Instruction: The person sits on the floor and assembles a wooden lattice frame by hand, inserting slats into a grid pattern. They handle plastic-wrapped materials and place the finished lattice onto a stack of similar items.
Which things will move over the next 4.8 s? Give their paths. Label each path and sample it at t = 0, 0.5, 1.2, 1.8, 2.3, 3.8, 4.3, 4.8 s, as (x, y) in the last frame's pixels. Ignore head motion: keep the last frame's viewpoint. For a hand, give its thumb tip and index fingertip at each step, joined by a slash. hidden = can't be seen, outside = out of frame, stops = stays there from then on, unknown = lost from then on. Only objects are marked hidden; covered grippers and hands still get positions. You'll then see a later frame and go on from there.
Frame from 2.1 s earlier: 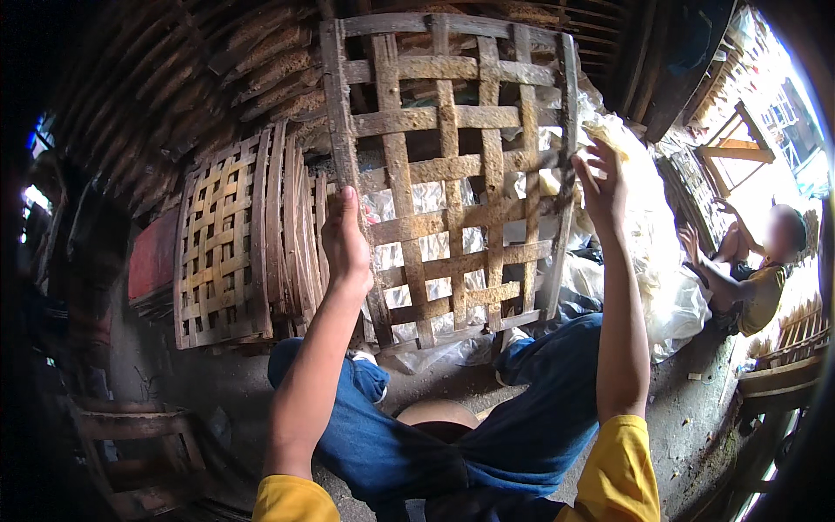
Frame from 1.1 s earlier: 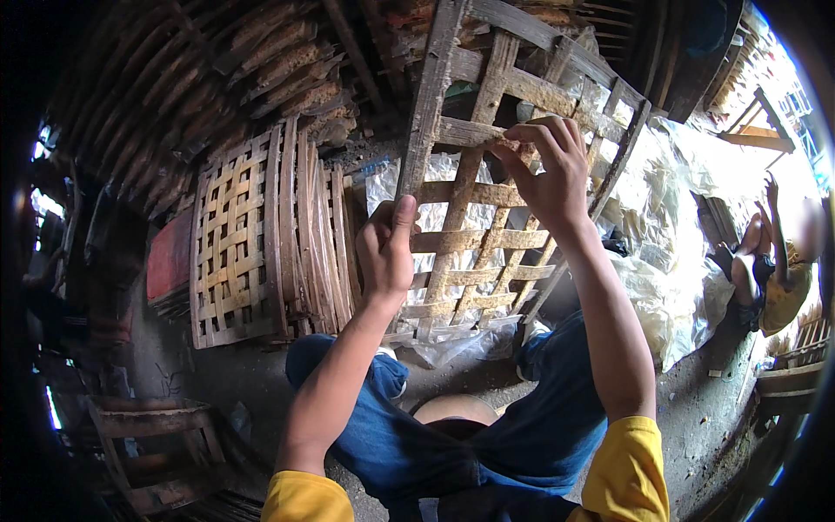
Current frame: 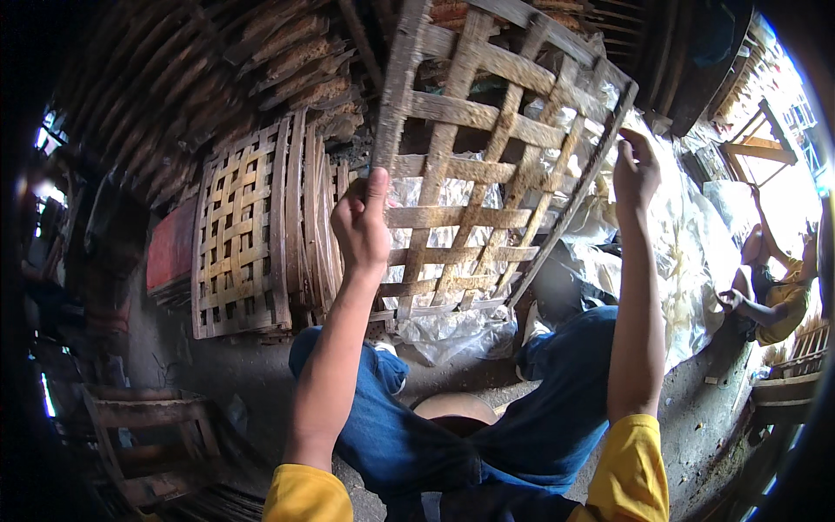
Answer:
left hand: (377, 173)/(385, 193) (389, 178)/(391, 200) (401, 185)/(403, 205) (372, 171)/(384, 189) (397, 183)/(401, 209) (380, 172)/(388, 193) (388, 175)/(394, 193) (400, 177)/(413, 199)
right hand: (621, 140)/(619, 131) (526, 139)/(529, 117) (523, 126)/(518, 118) (586, 124)/(598, 117) (495, 144)/(504, 133) (595, 135)/(599, 120) (443, 174)/(455, 167) (452, 181)/(455, 174)

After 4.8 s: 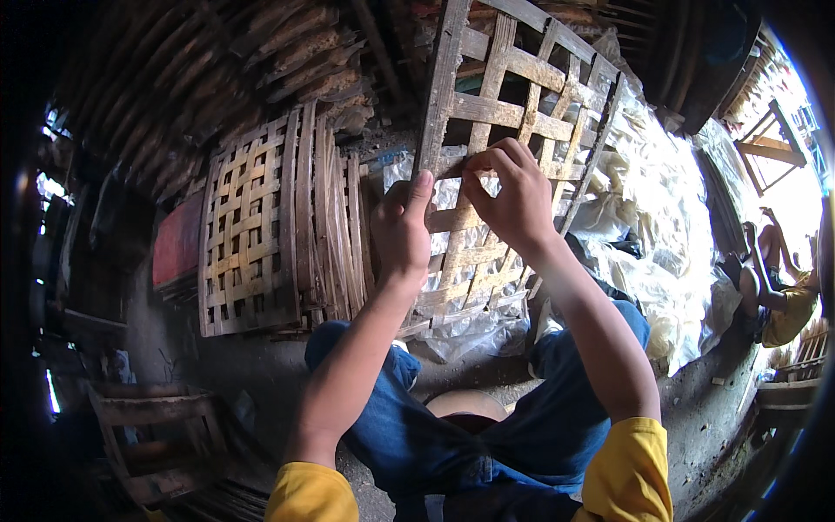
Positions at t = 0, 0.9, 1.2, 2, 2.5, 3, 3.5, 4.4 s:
crusty woven bamboo lattice frame: (509, 159) (492, 156) (507, 161) (524, 170) (529, 174) (516, 171) (525, 170) (514, 168)
left hand: (419, 172)/(431, 195) (390, 169)/(402, 178) (403, 170)/(409, 184) (425, 184)/(427, 206) (432, 182)/(431, 214) (420, 178)/(425, 199) (427, 179)/(430, 209) (424, 176)/(432, 199)
right hand: (472, 177)/(476, 169) (562, 132)/(567, 127) (546, 129)/(559, 118) (553, 137)/(558, 124) (570, 144)/(576, 133) (626, 136)/(636, 125) (552, 140)/(571, 143) (623, 136)/(629, 130)

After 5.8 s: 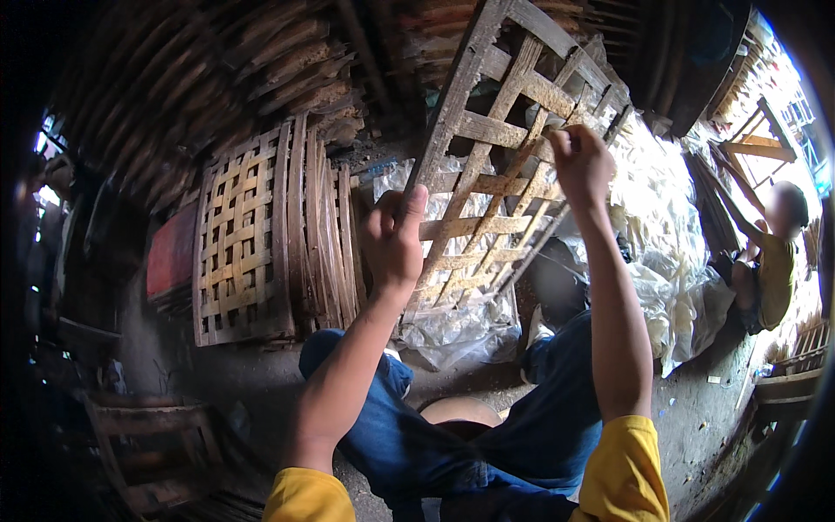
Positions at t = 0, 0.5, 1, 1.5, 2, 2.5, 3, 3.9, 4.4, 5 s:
crusty woven bamboo lattice frame: (506, 176) (495, 175) (503, 181) (505, 182) (484, 170) (496, 180) (506, 182) (520, 183) stops
left hand: (417, 189)/(419, 213) (402, 187)/(403, 207) (406, 192)/(411, 215) (408, 192)/(414, 212) (370, 183)/(380, 190) (369, 189)/(379, 193) (386, 196)/(396, 202) (399, 187)/(409, 198) (400, 185)/(410, 194) (394, 182)/(413, 190)
right hand: (556, 134)/(562, 137) (616, 148)/(622, 155) (526, 139)/(534, 134) (544, 133)/(542, 131) (646, 142)/(648, 151) (626, 134)/(626, 127) (639, 138)/(632, 144) (642, 166)/(652, 141) (644, 161)/(642, 147) (638, 162)/(630, 151)

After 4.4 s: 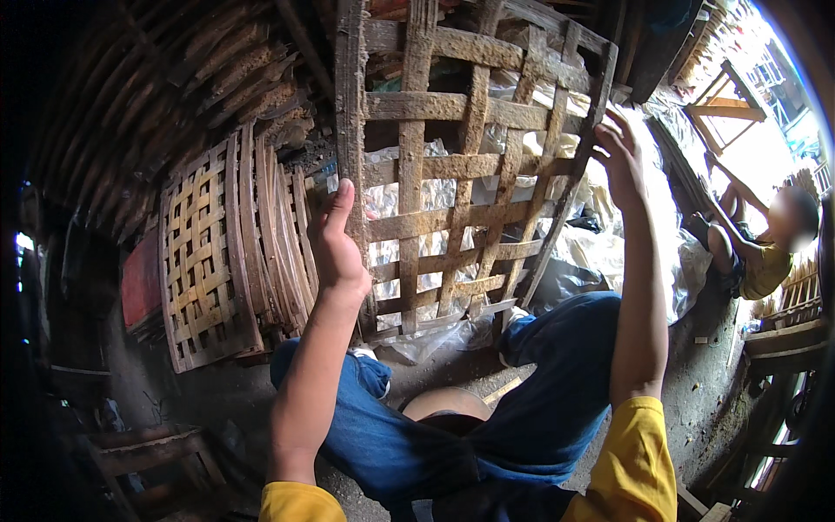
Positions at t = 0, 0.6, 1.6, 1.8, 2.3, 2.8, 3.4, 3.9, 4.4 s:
crusty woven bamboo lattice frame: (467, 166) (463, 163) (437, 185) (399, 189) (378, 177) (350, 179) (368, 180) (362, 183) (369, 175)
left hand: (338, 184)/(352, 192) (332, 182)/(355, 187) (311, 161)/(333, 198) (274, 163)/(301, 173) (244, 170)/(267, 170) (221, 183)/(250, 179) (221, 191)/(255, 185) (220, 189)/(259, 185) (230, 184)/(262, 178)
right hand: (602, 128)/(599, 114) (595, 129)/(586, 119) (581, 106)/(591, 92) (514, 179)/(510, 157) (459, 239)/(454, 230) (516, 160)/(517, 155) (465, 206)/(460, 187) (458, 202)/(457, 197) (534, 142)/(537, 134)

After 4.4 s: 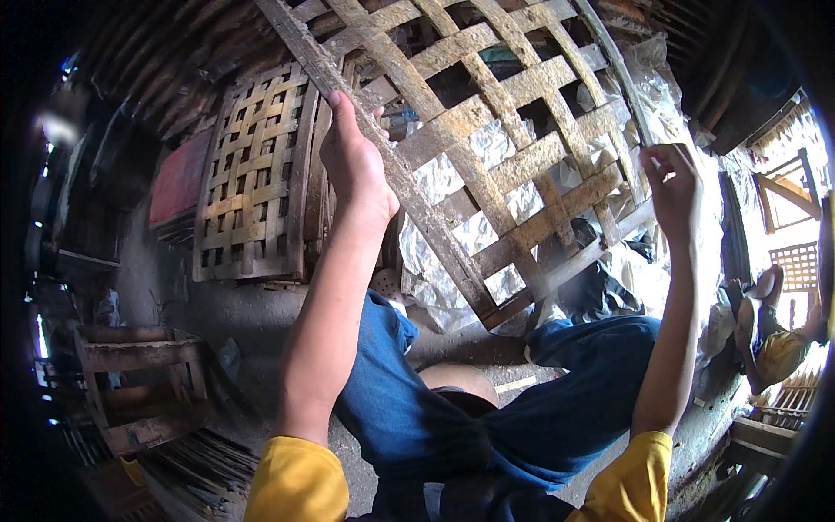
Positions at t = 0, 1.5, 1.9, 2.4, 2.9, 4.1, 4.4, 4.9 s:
crusty woven bamboo lattice frame: (483, 130) (585, 127) (683, 185) (748, 228) (731, 215) (753, 232) stops
smooth woven bamboo lattice frame: hidden hidden hidden hidden hidden (499, 96) (500, 116) (531, 123)
left hand: (331, 91)/(361, 98) (517, 168)/(483, 109) (630, 196)/(624, 155) (648, 238)/(638, 234) (693, 195)/(688, 191) (406, 91)/(432, 87) (351, 112)/(389, 99) (386, 120)/(445, 111)
right hand: (644, 157)/(647, 151) (717, 171)/(703, 194) (773, 269)/(747, 278) (770, 347)/(751, 329) (755, 316)/(758, 324) (512, 209)/(521, 177) (642, 146)/(652, 133) (674, 141)/(679, 130)

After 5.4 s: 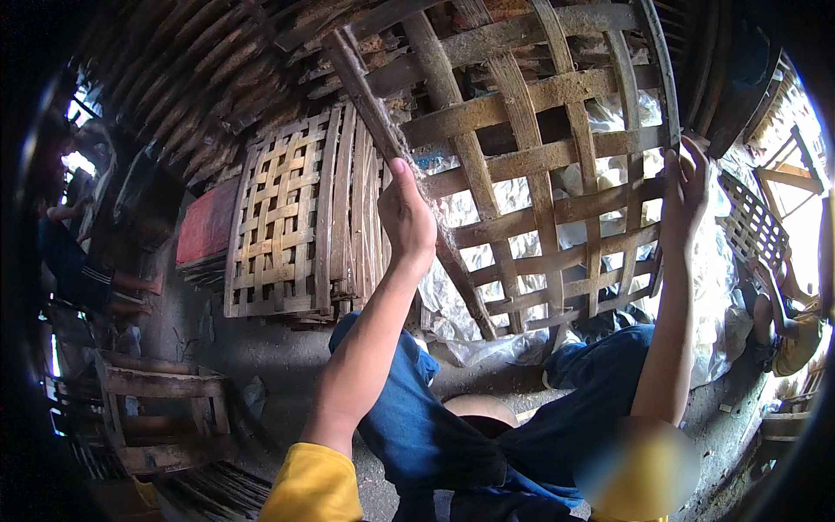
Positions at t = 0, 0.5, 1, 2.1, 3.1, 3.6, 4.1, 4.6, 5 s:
smooth woven bamboo lattice frame: (528, 167) (512, 146) (501, 143) (454, 167) (484, 152) (484, 155) (464, 163) (481, 161) (493, 160)
left hand: (392, 162)/(416, 184) (389, 168)/(424, 197) (420, 179)/(448, 182) (335, 167)/(379, 167) (399, 167)/(435, 175) (396, 166)/(432, 174) (363, 162)/(401, 167) (384, 166)/(423, 174) (396, 167)/(433, 173)
right hand: (670, 154)/(680, 140) (456, 226)/(461, 211) (453, 210)/(445, 215) (623, 176)/(617, 165) (450, 224)/(446, 220) (460, 216)/(464, 212) (622, 172)/(625, 159) (470, 223)/(473, 209) (445, 225)/(450, 216)

